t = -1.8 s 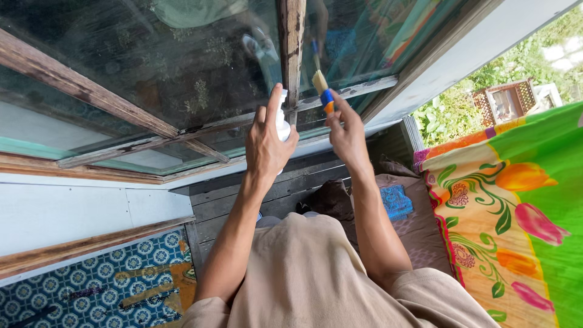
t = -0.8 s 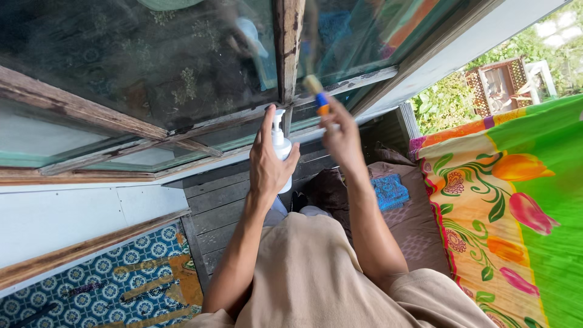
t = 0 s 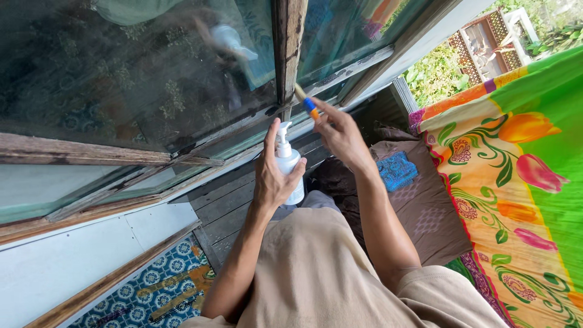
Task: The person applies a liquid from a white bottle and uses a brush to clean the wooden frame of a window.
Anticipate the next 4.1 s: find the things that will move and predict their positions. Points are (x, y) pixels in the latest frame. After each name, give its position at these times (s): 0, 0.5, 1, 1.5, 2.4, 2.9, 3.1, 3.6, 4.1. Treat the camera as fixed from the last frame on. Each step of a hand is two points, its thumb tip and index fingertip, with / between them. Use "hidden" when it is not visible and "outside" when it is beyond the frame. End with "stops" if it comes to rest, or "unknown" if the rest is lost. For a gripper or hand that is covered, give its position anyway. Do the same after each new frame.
white pump bottle: (289, 164) (325, 131) (363, 77) (382, 54) (374, 69) (381, 73) (384, 71) (382, 76) (369, 85)
paintbrush with blue and orange handle: (310, 106) (336, 92) (373, 63) (408, 36) (420, 31) (414, 42) (441, 37) (432, 35) (395, 56)
left hand: (303, 161)/(275, 119) (340, 133)/(320, 85) (370, 79)/(371, 25) (388, 57)/outside (385, 69)/(378, 11) (392, 73)/(386, 16) (394, 73)/(390, 15) (392, 77)/(390, 21) (380, 86)/(373, 33)
right hand: (322, 116)/(320, 92) (349, 102)/(345, 79) (379, 81)/(373, 57) (413, 54)/(407, 30) (415, 48)/(424, 24) (411, 59)/(416, 37) (434, 55)/(449, 35) (426, 54)/(437, 33) (395, 67)/(405, 48)

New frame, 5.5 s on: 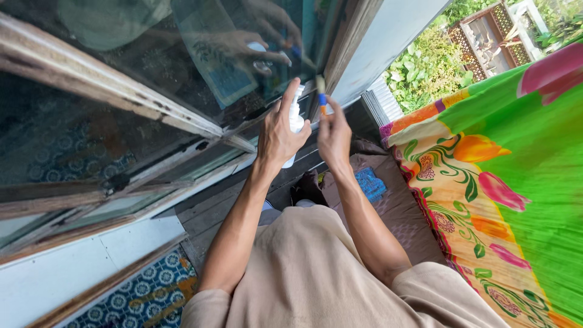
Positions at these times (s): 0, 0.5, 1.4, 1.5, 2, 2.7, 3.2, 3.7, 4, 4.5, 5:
white pump bottle: (296, 123) (279, 140) (278, 140) (272, 142) (233, 182) (219, 189) (207, 194) (180, 226) (169, 240) (170, 228) (154, 228)
paintbrush with blue and orange handle: (322, 100) (295, 122) (306, 114) (323, 100) (278, 125) (241, 162) (226, 170) (192, 186) (199, 194) (194, 201) (201, 188)
left hand: (308, 123)/(295, 77) (294, 137)/(274, 95) (285, 137)/(275, 98) (279, 139)/(265, 102) (248, 175)/(212, 144) (232, 184)/(200, 152) (222, 187)/(188, 158) (195, 219)/(154, 193) (187, 231)/(145, 204) (185, 224)/(153, 198) (168, 223)/(135, 198)
right hand: (321, 117)/(325, 97) (310, 131)/(306, 113) (314, 127)/(310, 108) (323, 119)/(323, 101) (281, 141)/(278, 123) (251, 175)/(244, 157) (241, 183)/(234, 165) (207, 198)/(197, 178) (213, 204)/(207, 185) (201, 215)/(197, 196) (202, 204)/(204, 184)

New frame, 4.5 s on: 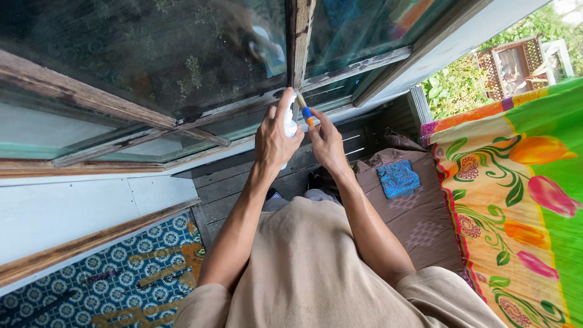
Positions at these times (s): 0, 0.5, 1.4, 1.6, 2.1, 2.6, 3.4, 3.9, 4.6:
white pump bottle: (291, 128) (273, 126) (238, 153) (236, 156) (224, 157) (239, 142) (204, 173) (220, 162) (170, 182)
paintbrush with blue and orange handle: (306, 113) (321, 98) (332, 98) (273, 118) (246, 129) (257, 124) (261, 121) (252, 137) (223, 135)
left hand: (300, 130)/(289, 89) (283, 126)/(270, 85) (256, 149)/(227, 110) (255, 154)/(225, 113) (242, 153)/(207, 113) (249, 140)/(229, 101) (219, 163)/(176, 133) (234, 155)/(198, 123) (186, 176)/(147, 144)
right hand: (311, 128)/(309, 109) (318, 115)/(323, 95) (331, 112)/(339, 96) (281, 135)/(281, 115) (252, 147)/(252, 123) (264, 140)/(265, 115) (265, 142)/(264, 120) (258, 155)/(257, 132) (227, 154)/(227, 131)

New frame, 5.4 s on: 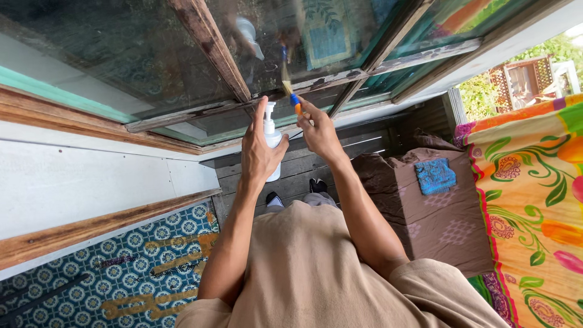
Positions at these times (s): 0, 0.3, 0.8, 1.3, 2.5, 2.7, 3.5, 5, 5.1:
white pump bottle: (272, 140) (274, 141) (256, 146) (245, 149) (243, 155) (253, 147) (198, 171) (175, 184) (178, 183)
paintbrush with blue and orange handle: (294, 99) (361, 85) (323, 101) (310, 98) (277, 119) (295, 117) (256, 121) (240, 124) (263, 114)
left hand: (287, 138)/(263, 97) (290, 138)/(264, 98) (272, 145)/(247, 103) (261, 148)/(235, 106) (256, 147)/(221, 118) (264, 142)/(235, 108) (212, 162)/(173, 133) (194, 177)/(154, 143) (196, 178)/(159, 144)
right hand: (307, 113)/(306, 89) (353, 105)/(360, 85) (323, 122)/(323, 100) (310, 117)/(314, 96) (282, 138)/(282, 114) (296, 132)/(299, 113) (264, 139)/(263, 115) (242, 152)/(243, 128) (259, 138)/(264, 115)

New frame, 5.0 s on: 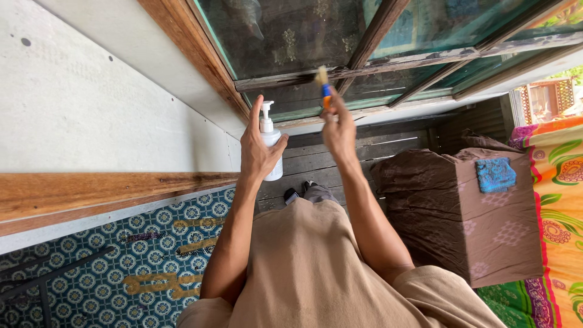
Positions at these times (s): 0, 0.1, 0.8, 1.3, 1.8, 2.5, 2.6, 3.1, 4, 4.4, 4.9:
white pump bottle: (271, 139) (271, 140) (288, 140) (294, 125) (278, 133) (267, 149) (264, 153) (252, 131) (233, 168) (241, 176) (247, 174)
paintbrush with blue and orange handle: (325, 90) (353, 80) (358, 89) (328, 97) (288, 98) (263, 98) (256, 103) (289, 102) (263, 104) (242, 130) (265, 121)
left hand: (288, 135)/(260, 95) (288, 137)/(260, 98) (304, 135)/(273, 97) (306, 118)/(278, 83) (287, 125)/(257, 94) (278, 136)/(236, 116) (274, 141)/(230, 122) (263, 123)/(224, 97) (244, 157)/(199, 138) (254, 168)/(207, 144) (262, 166)/(223, 141)
right hand: (324, 119)/(326, 96) (345, 105)/(352, 82) (353, 110)/(366, 87) (331, 116)/(331, 92) (297, 113)/(297, 89) (274, 111)/(272, 88) (267, 117)/(258, 95) (296, 119)/(293, 97) (269, 126)/(263, 101) (255, 145)/(248, 122) (269, 135)/(273, 111)

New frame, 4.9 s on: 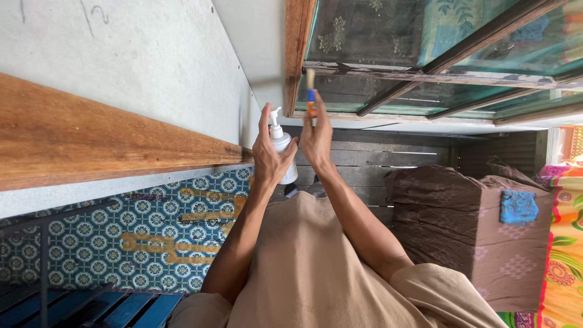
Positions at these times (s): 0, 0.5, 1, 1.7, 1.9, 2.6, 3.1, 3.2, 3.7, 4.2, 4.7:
white pump bottle: (281, 144) (279, 141) (288, 112) (277, 134) (278, 136) (285, 136) (287, 137) (285, 135) (280, 140) (287, 139) (315, 133)
paintbrush with blue and orange handle: (311, 96) (293, 98) (315, 107) (336, 94) (299, 101) (310, 95) (296, 101) (300, 99) (299, 102) (346, 98) (352, 96)
left hand: (298, 140)/(267, 105) (293, 138)/(265, 100) (298, 111)/(283, 73) (289, 131)/(265, 95) (292, 132)/(268, 95) (297, 134)/(275, 97) (298, 132)/(274, 98) (297, 131)/(272, 96) (291, 134)/(261, 105) (298, 133)/(270, 103) (324, 128)/(301, 95)
right hand: (310, 111)/(321, 88) (297, 117)/(296, 91) (317, 123)/(320, 103) (330, 112)/(336, 92) (306, 115)/(312, 92) (308, 115)/(312, 89) (304, 115)/(310, 94) (302, 114)/(307, 93) (298, 116)/(303, 100) (342, 114)/(347, 98) (345, 113)/(354, 93)

